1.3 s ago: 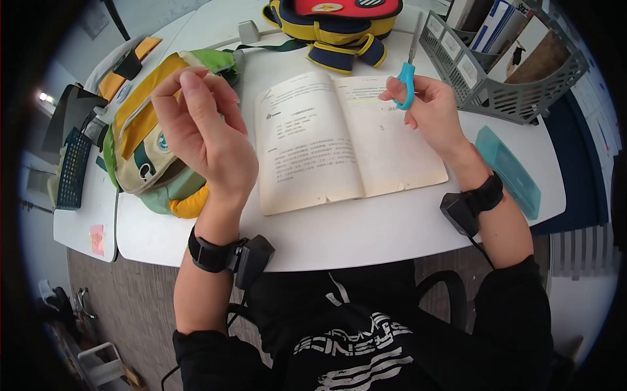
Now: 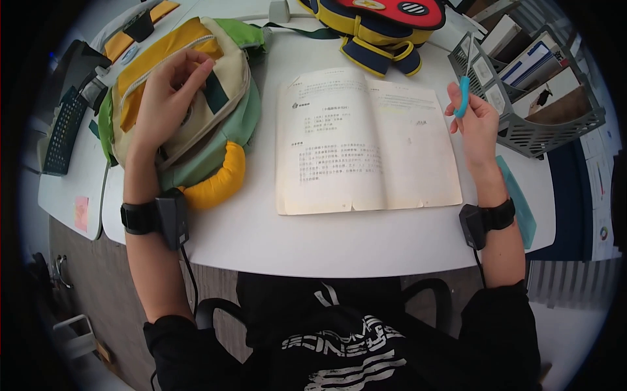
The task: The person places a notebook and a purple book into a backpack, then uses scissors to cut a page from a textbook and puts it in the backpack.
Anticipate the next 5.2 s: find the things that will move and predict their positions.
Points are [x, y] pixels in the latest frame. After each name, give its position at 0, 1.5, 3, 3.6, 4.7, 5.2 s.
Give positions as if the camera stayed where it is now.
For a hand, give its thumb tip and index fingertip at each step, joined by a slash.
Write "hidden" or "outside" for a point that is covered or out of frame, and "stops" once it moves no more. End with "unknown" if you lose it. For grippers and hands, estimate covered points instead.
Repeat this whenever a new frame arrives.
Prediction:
blue-handled scissors: [465, 80] [468, 86] [446, 83] [444, 85] [465, 75] [467, 76]
right hand: [449, 88]/[446, 105] [450, 87]/[435, 88] [435, 104]/[433, 109] [432, 104]/[426, 98] [450, 93]/[449, 89] [456, 91]/[453, 82]

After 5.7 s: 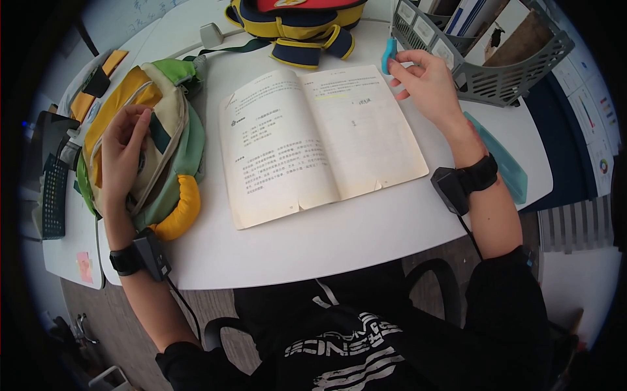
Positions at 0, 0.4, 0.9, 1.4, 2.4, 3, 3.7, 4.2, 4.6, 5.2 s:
blue-handled scissors: [392, 41] [382, 69] stops
right hand: [388, 62]/[389, 58] [388, 78]/[398, 84] [389, 75]/[404, 68] [366, 103]/[370, 63] [364, 107]/[373, 68] [364, 106]/[372, 70] [365, 90]/[369, 53] [384, 52]/[377, 50] [415, 37]/[355, 59] [362, 108]/[306, 108]

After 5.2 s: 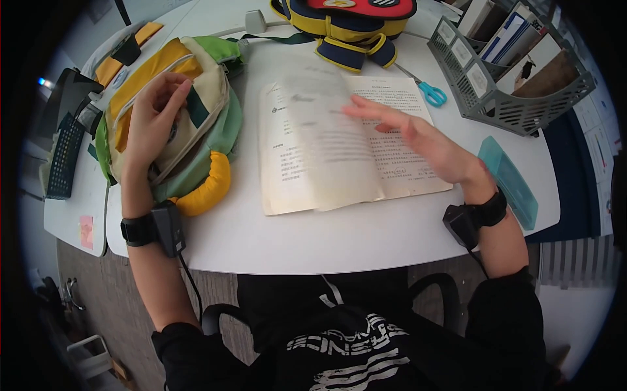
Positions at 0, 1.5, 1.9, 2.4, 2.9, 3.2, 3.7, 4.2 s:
right hand: [412, 118]/[352, 109] [364, 172]/[337, 155] [364, 169]/[347, 138] [368, 192]/[345, 143] [361, 199]/[339, 145] [355, 200]/[334, 143] [364, 163]/[351, 133] [368, 172]/[348, 140]

